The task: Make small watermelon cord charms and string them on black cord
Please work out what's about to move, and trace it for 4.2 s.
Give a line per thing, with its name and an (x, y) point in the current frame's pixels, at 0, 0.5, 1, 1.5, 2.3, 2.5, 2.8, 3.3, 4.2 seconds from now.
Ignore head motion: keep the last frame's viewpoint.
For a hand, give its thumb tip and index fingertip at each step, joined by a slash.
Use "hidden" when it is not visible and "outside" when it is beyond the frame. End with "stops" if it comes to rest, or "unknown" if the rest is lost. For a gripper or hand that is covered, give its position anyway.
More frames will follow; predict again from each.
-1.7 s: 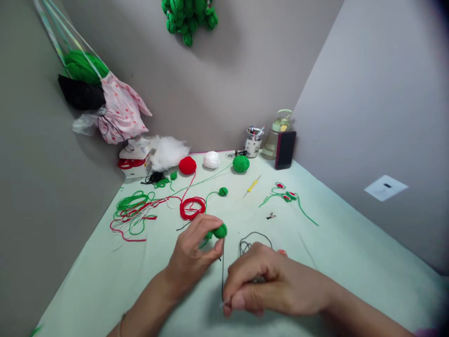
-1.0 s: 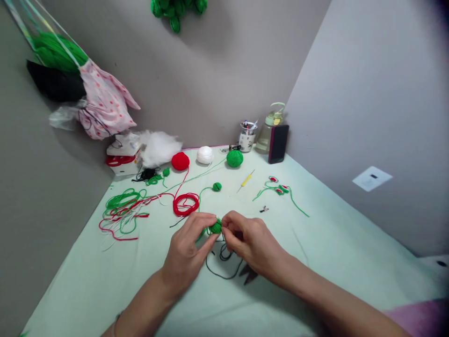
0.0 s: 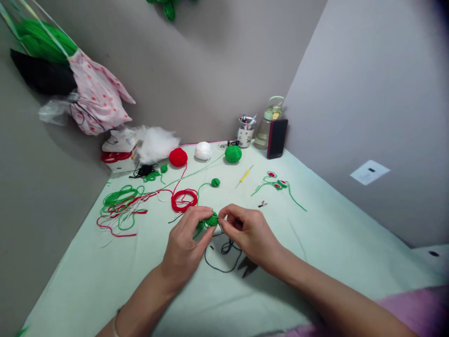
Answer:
small green crochet ball: (212, 219) (209, 217) (203, 213) (211, 223) (208, 216) (209, 217) (210, 219) (211, 219) (213, 216)
silver sewing needle: (220, 219) (219, 217) hidden hidden (222, 221) (220, 220) (219, 223) (217, 228) (220, 224)
left hand: (210, 225)/(214, 218) (210, 223)/(208, 212) (202, 218)/(203, 206) (214, 230)/(220, 225) (212, 223)/(207, 210) (212, 225)/(209, 212) (211, 226)/(210, 214) (218, 227)/(208, 215) (216, 224)/(210, 208)
right hand: (222, 222)/(220, 226) (221, 210)/(219, 219) (210, 219)/(207, 233) (218, 222)/(215, 238) (228, 222)/(228, 227) (227, 223)/(227, 231) (226, 226)/(227, 233) (219, 225)/(223, 233) (217, 223)/(222, 228)

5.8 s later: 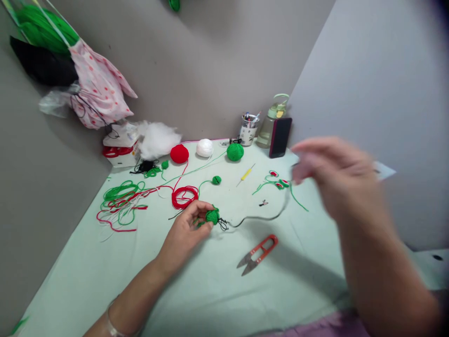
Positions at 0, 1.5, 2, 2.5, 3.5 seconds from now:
small green crochet ball: (213, 216) (216, 218) (216, 217) (216, 214) (222, 219)
length of black cord: (249, 218) (226, 237) (226, 237) (226, 237) (223, 239)
left hand: (213, 223)/(212, 212) (215, 221)/(217, 210) (215, 221)/(217, 208) (216, 220)/(214, 208) (222, 224)/(222, 210)
right hand: (275, 170)/(262, 177) (243, 209)/(235, 216) (240, 209)/(233, 216) (237, 210)/(235, 216) (227, 217)/(234, 220)

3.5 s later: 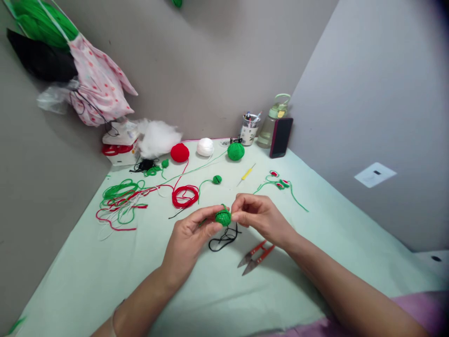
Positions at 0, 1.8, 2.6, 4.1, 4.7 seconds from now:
small green crochet ball: (223, 218) (184, 197) (204, 203) (217, 221) (213, 215)
length of black cord: (224, 239) (249, 195) (213, 265) (217, 240) (217, 236)
silver sewing needle: (231, 214) (332, 133) hidden (224, 219) (222, 218)
left hand: (224, 223)/(223, 209) (185, 203)/(187, 194) (202, 206)/(204, 195) (221, 227)/(220, 213) (218, 220)/(216, 208)
right hand: (229, 217)/(236, 219) (298, 160)/(296, 164) (262, 196)/(247, 201) (224, 222)/(229, 228) (229, 220)/(220, 222)

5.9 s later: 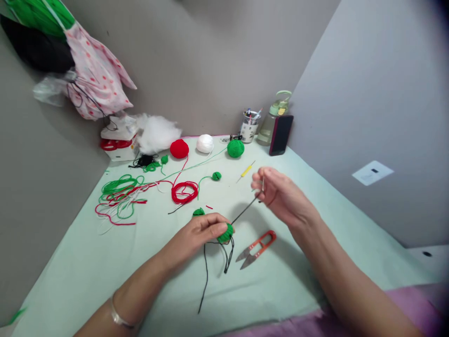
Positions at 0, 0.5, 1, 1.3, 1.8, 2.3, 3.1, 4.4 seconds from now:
small green crochet ball: (225, 233) (209, 224) (211, 227) (209, 224) (210, 218) (211, 215) (211, 218) (220, 222)
length of black cord: (230, 243) (242, 206) (249, 194) (254, 185) (255, 180) (259, 177) (242, 204) (242, 204)
silver sewing needle: (262, 183) (270, 174) (277, 166) (281, 162) (273, 166) (279, 164) (243, 246) (243, 246)
left hand: (229, 225)/(232, 232) (212, 209)/(213, 231) (213, 212)/(217, 233) (213, 212)/(217, 225) (209, 206)/(217, 213) (209, 213)/(220, 213) (210, 221)/(219, 208) (223, 231)/(229, 211)
right hand: (255, 175)/(256, 182) (290, 159)/(294, 165) (263, 183)/(263, 198) (286, 162)/(289, 165) (272, 169)/(272, 167) (278, 167)/(277, 167) (249, 174)/(239, 175) (269, 260)/(267, 261)

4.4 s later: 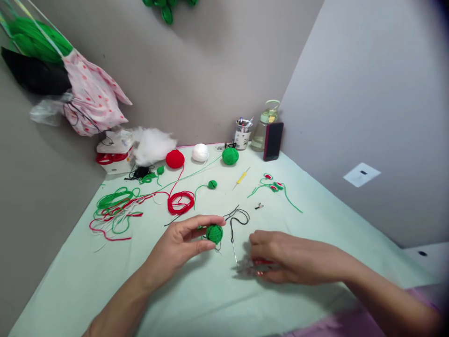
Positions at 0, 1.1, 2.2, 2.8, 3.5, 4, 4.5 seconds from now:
small green crochet ball: (215, 234) (218, 235) (221, 220) (213, 221) (194, 204) hidden hidden
orange thread snips: (257, 266) (236, 220) (238, 243) (238, 243) (238, 243) (242, 245) (271, 246)
left hand: (218, 243)/(223, 222) (219, 243)/(225, 216) (215, 230)/(212, 213) (211, 225)/(211, 214) (195, 209)/(195, 196) (195, 217)/(203, 204) (210, 228)/(217, 224)
right hand: (267, 271)/(264, 272) (228, 227)/(230, 238) (224, 222)/(217, 217) (220, 232)/(211, 212) (238, 200)/(235, 200) (255, 242)/(246, 244) (236, 257)/(237, 261)

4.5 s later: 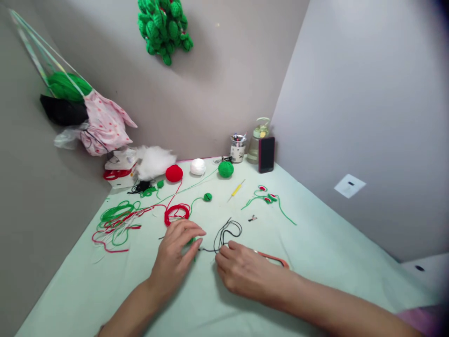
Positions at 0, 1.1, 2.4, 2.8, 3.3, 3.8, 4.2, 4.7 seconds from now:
length of black cord: (226, 234) (250, 210) (202, 236) (213, 189) (227, 210) (209, 242) (232, 230) (219, 253)
silver sewing needle: hidden (326, 177) (205, 231) (290, 169) (306, 169) (205, 230) hidden hidden
left hand: (199, 240)/(207, 236) (184, 234)/(186, 246) (181, 221)/(182, 232) (120, 207)/(116, 210) (160, 214)/(159, 219) (191, 224)/(192, 239) (206, 241)/(210, 243) (206, 243)/(197, 249)
right hand: (226, 270)/(227, 274) (317, 169)/(324, 168) (210, 235)/(211, 239) (290, 170)/(292, 162) (295, 168)/(296, 167) (206, 237)/(206, 251) (208, 250)/(207, 261) (209, 235)/(213, 246)

